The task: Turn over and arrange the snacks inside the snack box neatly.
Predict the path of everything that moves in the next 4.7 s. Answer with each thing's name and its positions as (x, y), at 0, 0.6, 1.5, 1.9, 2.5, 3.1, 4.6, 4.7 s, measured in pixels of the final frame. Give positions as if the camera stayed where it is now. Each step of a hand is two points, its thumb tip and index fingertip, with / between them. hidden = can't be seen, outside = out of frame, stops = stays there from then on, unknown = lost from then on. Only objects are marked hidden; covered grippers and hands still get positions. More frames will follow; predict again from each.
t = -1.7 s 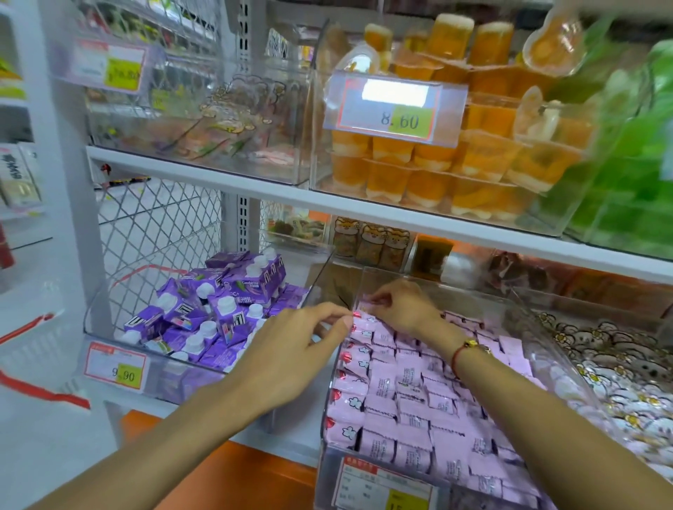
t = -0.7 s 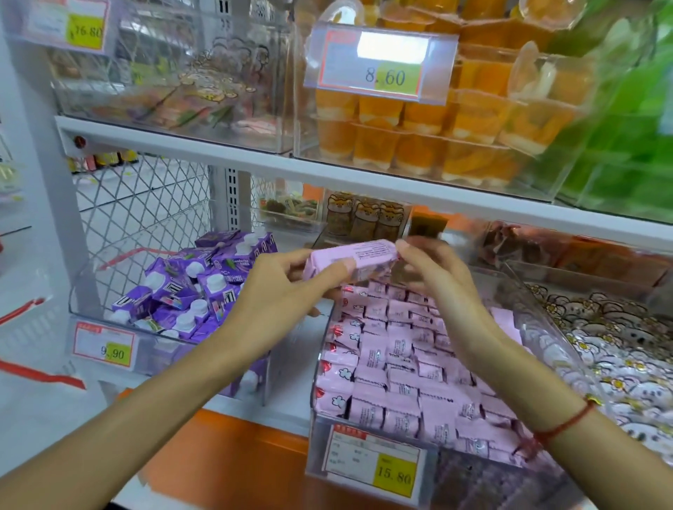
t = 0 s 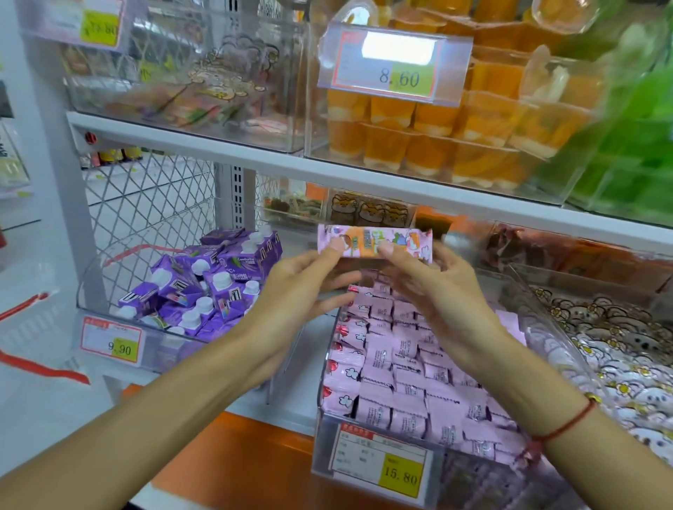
pink wrapped snack bar: (375, 243) (380, 259) hidden hidden hidden hidden hidden hidden
pink wrapped snack bar: hidden hidden (369, 280) (385, 245) (383, 278) (403, 256) (365, 272) (366, 271)
left hand: (343, 244)/(359, 253) (355, 295)/(351, 285) (359, 306)/(354, 287) (355, 294)/(353, 288) (360, 250)/(365, 260) (368, 264)/(371, 261) (351, 314)/(352, 304) (350, 314)/(350, 302)
right hand: (387, 249)/(392, 232) (380, 257)/(397, 235) (362, 268)/(366, 267) (402, 213)/(403, 216) (436, 244)/(421, 259) (399, 270)/(419, 239) (365, 266)/(361, 265) (372, 265)/(361, 263)

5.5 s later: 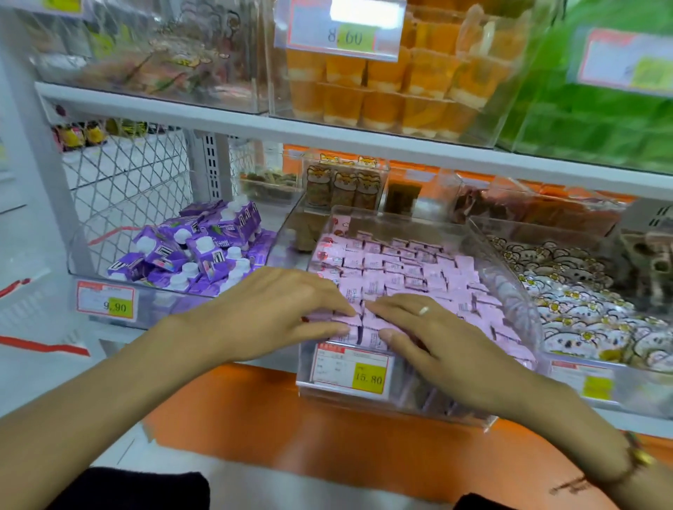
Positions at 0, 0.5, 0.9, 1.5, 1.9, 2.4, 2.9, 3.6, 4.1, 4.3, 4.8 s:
pink wrapped snack bar: (345, 330) (345, 330) (344, 328) (348, 317) (349, 247) (380, 261) (384, 264) (347, 289) (345, 333) stops
left hand: (355, 329)/(362, 309) (362, 329)/(366, 312) (362, 309)/(357, 311) (364, 291)/(357, 294) (320, 188)/(338, 190) (372, 275)/(377, 239) (377, 270)/(383, 216) (358, 276)/(345, 253) (359, 327)/(357, 323) (361, 305)/(361, 304) (356, 306)/(358, 296)
right hand: (381, 329)/(363, 292) (378, 329)/(363, 298) (378, 330)/(363, 298) (381, 331)/(362, 298) (369, 307)/(376, 239) (395, 263)/(373, 286) (380, 271)/(389, 257) (363, 339)/(368, 325) (368, 340)/(367, 322) (371, 328)/(370, 312) (376, 336)/(361, 312)

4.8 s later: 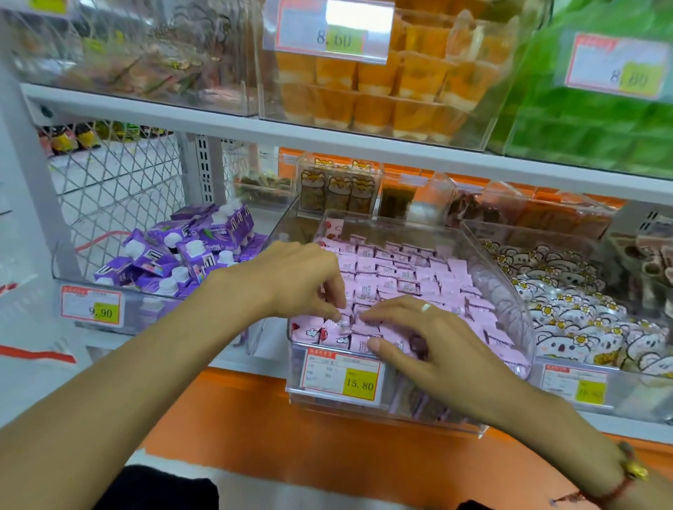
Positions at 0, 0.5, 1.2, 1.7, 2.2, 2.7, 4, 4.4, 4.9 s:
pink wrapped snack bar: (341, 317) (340, 314) (335, 234) (368, 268) (385, 255) (357, 280) (336, 318) stops
pink wrapped snack bar: hidden hidden hidden hidden hidden hidden (347, 303) (343, 288) (358, 241)
left hand: (348, 310)/(350, 300) (352, 290)/(345, 292) (280, 186)/(296, 194) (362, 279)/(369, 252) (373, 261)/(376, 204) (359, 265)/(380, 233) (356, 290)/(353, 283) (357, 260)/(353, 260) (301, 212)/(314, 218)
right hand: (367, 341)/(352, 316) (356, 336)/(358, 311) (371, 294)/(390, 239) (413, 249)/(384, 264) (386, 271)/(383, 245) (364, 326)/(359, 306) (366, 324)/(343, 306) (365, 324)/(342, 306) (376, 283)/(415, 218)

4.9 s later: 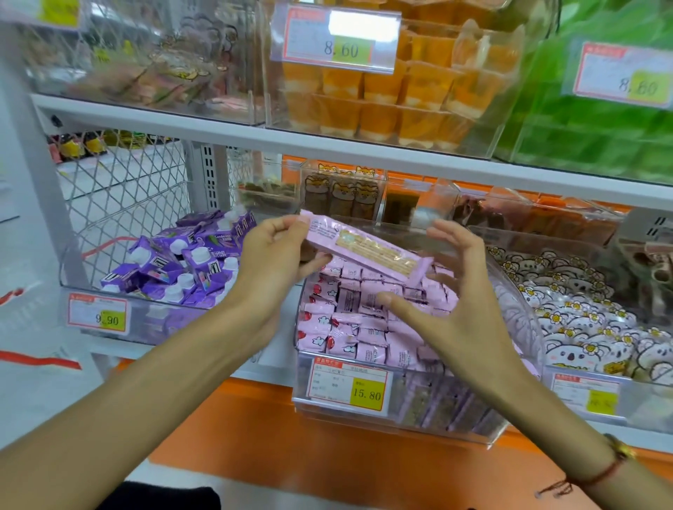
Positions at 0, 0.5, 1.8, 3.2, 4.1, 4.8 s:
pink wrapped snack bar: (365, 249) (392, 264) (350, 313) (330, 314) stops
pink wrapped snack bar: hidden hidden hidden (334, 300) (321, 222) (369, 242)
left hand: (307, 220)/(320, 226) (376, 265)/(378, 230) (357, 300)/(362, 274) (348, 290)/(349, 278) (281, 182)/(291, 191) (366, 241)/(365, 217)
right hand: (384, 292)/(422, 226) (436, 251)/(411, 267) (364, 321)/(357, 316) (349, 302)/(330, 296) (366, 272)/(351, 255) (394, 229)/(388, 237)

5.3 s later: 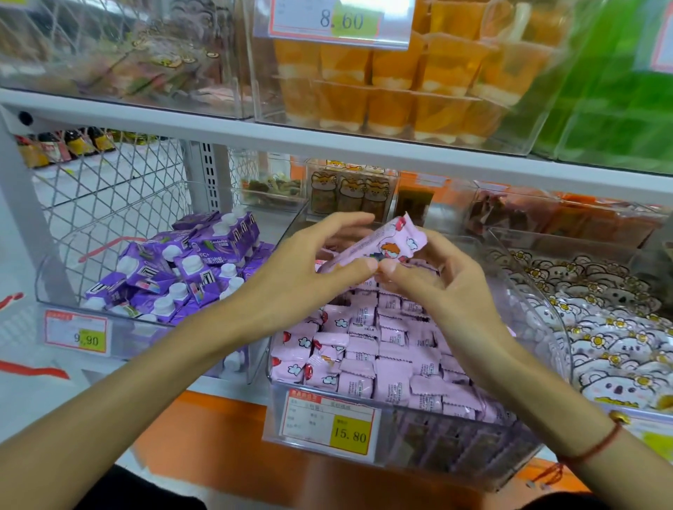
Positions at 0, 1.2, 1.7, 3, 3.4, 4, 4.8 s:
pink wrapped snack bar: (374, 249) (337, 318) (336, 323) stops
pink wrapped snack bar: hidden hidden (341, 309) (326, 240) (365, 237) (383, 236) (365, 240)
left hand: (376, 261)/(381, 214) (343, 298)/(344, 291) (347, 301)/(355, 300) (308, 195)/(313, 198) (320, 205)/(340, 212) (367, 218)/(352, 230) (368, 241)/(373, 209)
right hand: (382, 261)/(383, 227) (368, 323)/(356, 296) (372, 316)/(360, 300) (358, 319)/(341, 297) (368, 277)/(385, 216) (407, 241)/(394, 234) (377, 301)/(374, 269)

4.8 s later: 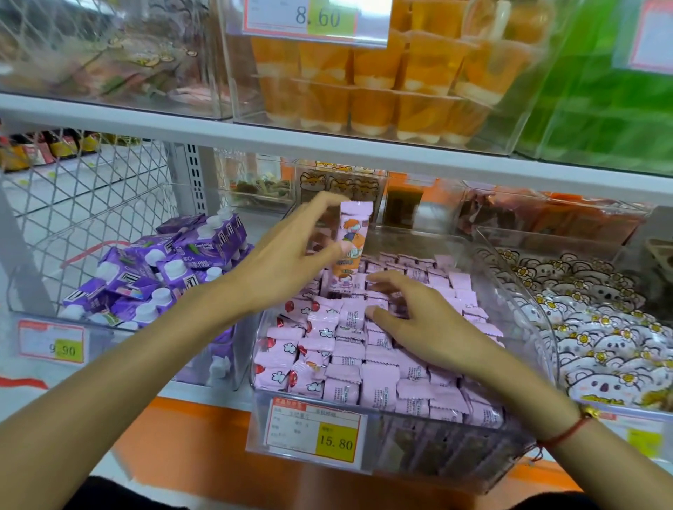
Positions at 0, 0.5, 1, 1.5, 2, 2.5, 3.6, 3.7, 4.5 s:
pink wrapped snack bar: (350, 242) (330, 291) hidden hidden hidden hidden hidden hidden hidden
pink wrapped snack bar: hidden hidden hidden (334, 280) (329, 231) (348, 242) (352, 230) (346, 235) (320, 255)
left hand: (354, 242)/(358, 210) (331, 279)/(341, 261) (330, 258)/(345, 257) (343, 281)/(343, 273) (318, 193)/(324, 196) (298, 218)/(306, 224) (353, 226)/(361, 182) (346, 231)/(354, 185) (321, 244)/(336, 227)
right hand: (365, 303)/(362, 270) (365, 303)/(357, 284) (366, 290)/(356, 279) (342, 301)/(335, 283) (342, 306)/(333, 283) (358, 260)/(363, 225) (363, 270)/(370, 250) (356, 298)/(354, 272) (361, 292)/(355, 271)

